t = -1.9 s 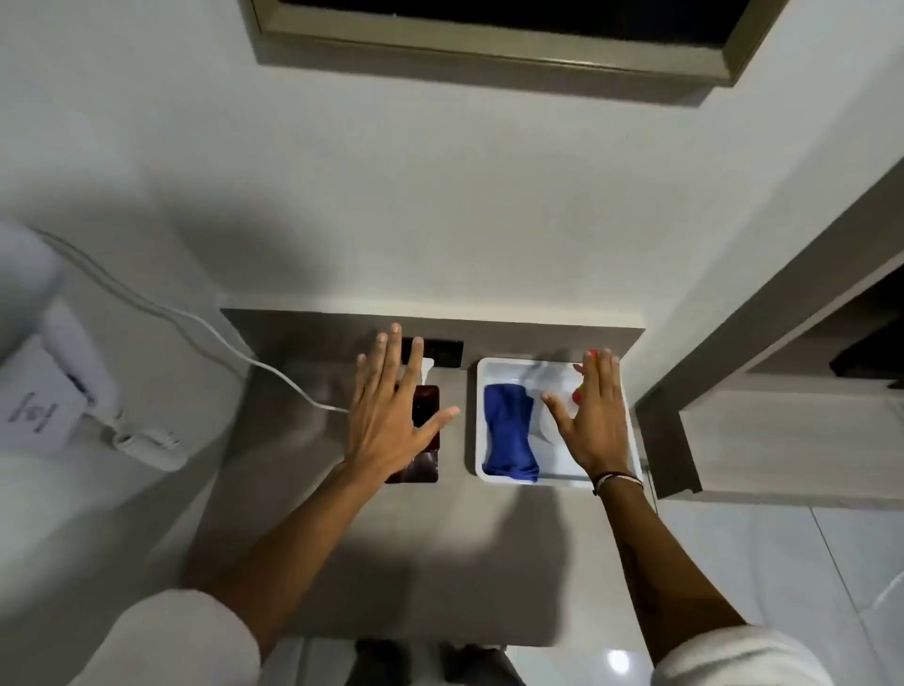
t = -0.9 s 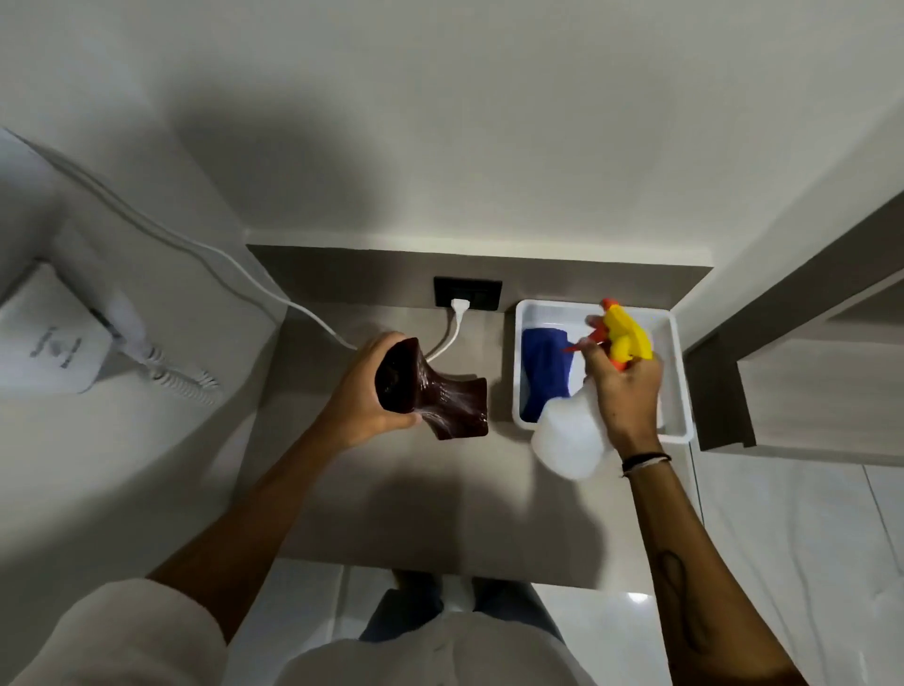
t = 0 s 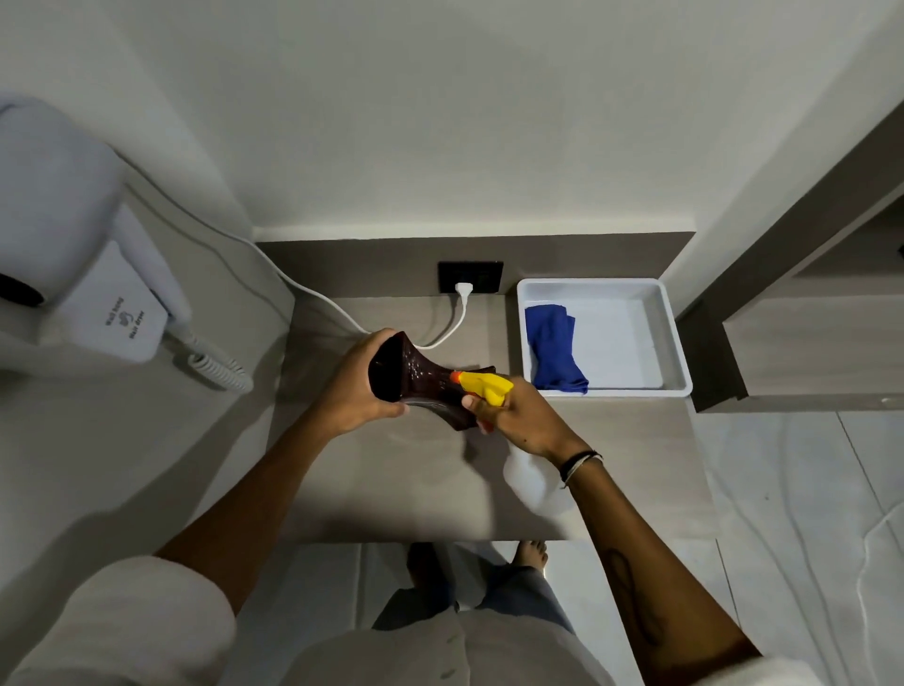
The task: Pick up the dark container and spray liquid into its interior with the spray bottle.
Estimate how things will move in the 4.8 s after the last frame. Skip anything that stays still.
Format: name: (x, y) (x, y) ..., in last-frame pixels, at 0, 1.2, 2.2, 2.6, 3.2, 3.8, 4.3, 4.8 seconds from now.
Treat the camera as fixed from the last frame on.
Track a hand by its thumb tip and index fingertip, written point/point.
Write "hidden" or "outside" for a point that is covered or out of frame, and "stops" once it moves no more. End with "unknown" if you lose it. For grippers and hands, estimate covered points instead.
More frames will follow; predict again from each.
dark maroon vase: (427, 382) (419, 383) (436, 381) (437, 380) (435, 382) (444, 384) (442, 387) (449, 382)
spray bottle with yellow trigger head: (517, 441) (515, 438) (538, 443) (538, 452) (521, 442) (540, 444) stops
left hand: (409, 413)/(400, 335) (408, 415)/(388, 337) (417, 397)/(396, 343) (425, 370)/(403, 342) (422, 407)/(399, 333) (428, 409)/(405, 331) (435, 385)/(398, 324) (454, 408)/(406, 332)
right hand: (468, 399)/(461, 373) (454, 397)/(447, 375) (484, 403)/(487, 396) (484, 407)/(478, 387) (466, 393)/(460, 370) (489, 394)/(486, 379) (502, 398)/(507, 391) (494, 403)/(495, 398)

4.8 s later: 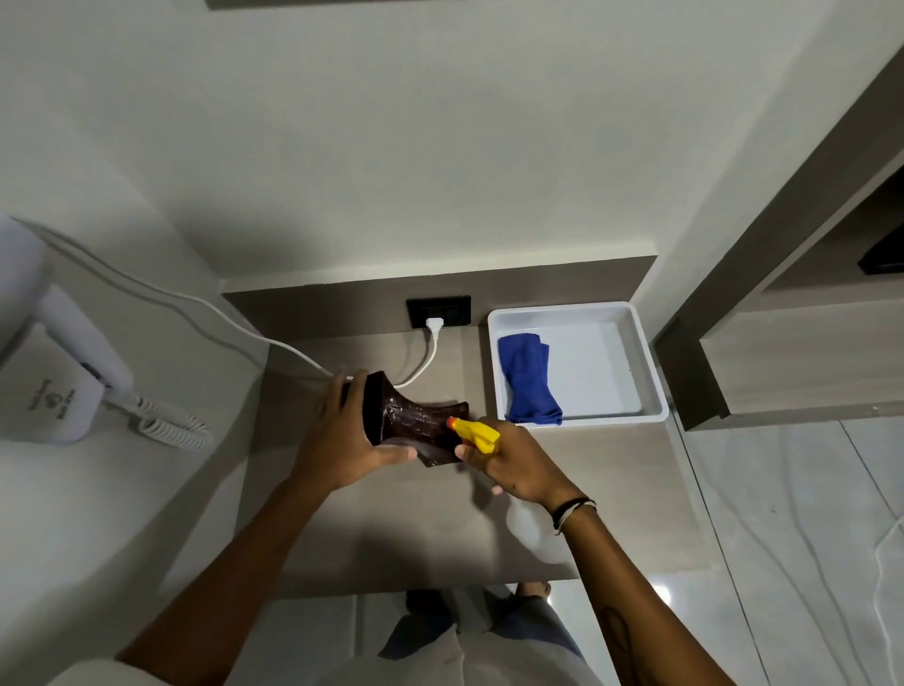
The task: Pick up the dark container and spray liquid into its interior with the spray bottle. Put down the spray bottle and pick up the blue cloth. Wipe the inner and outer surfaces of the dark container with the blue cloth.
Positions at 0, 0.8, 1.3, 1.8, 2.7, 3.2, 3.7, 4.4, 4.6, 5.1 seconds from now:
dark maroon vase: (414, 424) (418, 421) (418, 409) (427, 411) (427, 411) (413, 418) (381, 432) (409, 436) (386, 432) (388, 429)
spray bottle with yellow trigger head: (516, 488) (534, 480) (589, 349) stops
blue cloth: (528, 379) (528, 379) (528, 379) (528, 379) (521, 362) (516, 381) (435, 452) (369, 469) (439, 443) (464, 488)
left hand: (416, 453)/(369, 376) (407, 460)/(384, 373) (423, 453)/(404, 368) (460, 438)/(409, 356) (453, 428)/(408, 359) (408, 443)/(385, 371) (369, 466)/(354, 393) (366, 466)/(353, 398) (374, 467)/(354, 394) (371, 452)/(350, 391)
right hand: (457, 445)/(460, 440) (490, 441)/(499, 441) (586, 317)/(598, 287) (579, 320)/(604, 297) (512, 380)/(512, 344) (532, 363)/(527, 324) (447, 474)/(434, 411) (393, 488)/(372, 410) (444, 477)/(437, 409) (480, 463)/(475, 420)

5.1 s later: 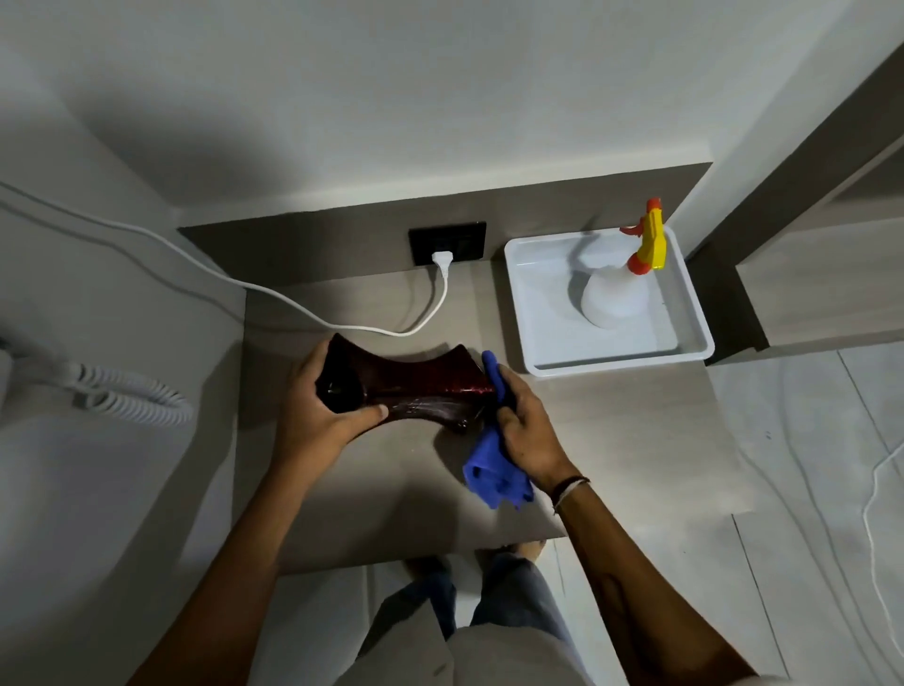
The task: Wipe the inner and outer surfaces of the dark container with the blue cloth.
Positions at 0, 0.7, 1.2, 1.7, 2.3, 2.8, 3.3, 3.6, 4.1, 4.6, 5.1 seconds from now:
dark maroon vase: (405, 386) (419, 408) (400, 394) (399, 392) (395, 389) (406, 396) (410, 393) (401, 394) (401, 396) (397, 393) (409, 406)
blue cloth: (493, 446) (486, 449) (415, 425) (458, 381) (487, 449) (492, 450) (466, 401) (445, 393) (464, 386) (480, 436) (500, 443)
left hand: (389, 416)/(357, 344) (383, 449)/(365, 350) (382, 434)/(362, 350) (380, 433)/(354, 343) (375, 420)/(325, 342) (402, 459)/(345, 324) (383, 432)/(356, 341) (376, 433)/(346, 343) (374, 436)/(339, 346) (369, 431)/(315, 351) (395, 480)/(345, 338)
right hand: (511, 418)/(500, 370) (493, 414)/(469, 385) (433, 455)/(421, 375) (465, 435)/(461, 365) (499, 433)/(493, 380) (493, 417)/(465, 399) (486, 404)/(496, 346) (464, 437)/(450, 375) (470, 439)/(470, 370) (491, 426)/(489, 373) (495, 407)/(474, 401)

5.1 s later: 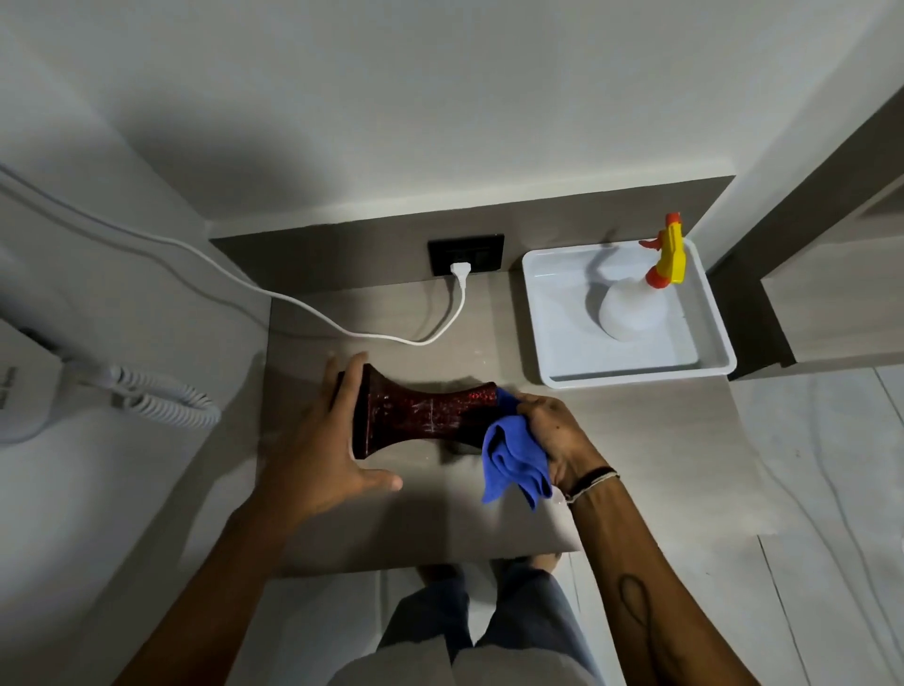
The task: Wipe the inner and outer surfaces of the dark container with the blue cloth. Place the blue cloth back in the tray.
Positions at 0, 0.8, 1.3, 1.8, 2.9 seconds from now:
dark maroon vase: (425, 414) (413, 412) (411, 415) (418, 413) (449, 368)
blue cloth: (514, 454) (440, 408) (461, 394) (476, 390) (561, 323)
left hand: (410, 488)/(364, 347) (394, 461)/(353, 371) (396, 461)/(355, 366) (400, 457)/(353, 365) (499, 401)/(430, 327)
right hand: (510, 418)/(489, 411) (452, 450)/(439, 383) (481, 452)/(459, 383) (490, 442)/(474, 378) (550, 341)/(553, 292)

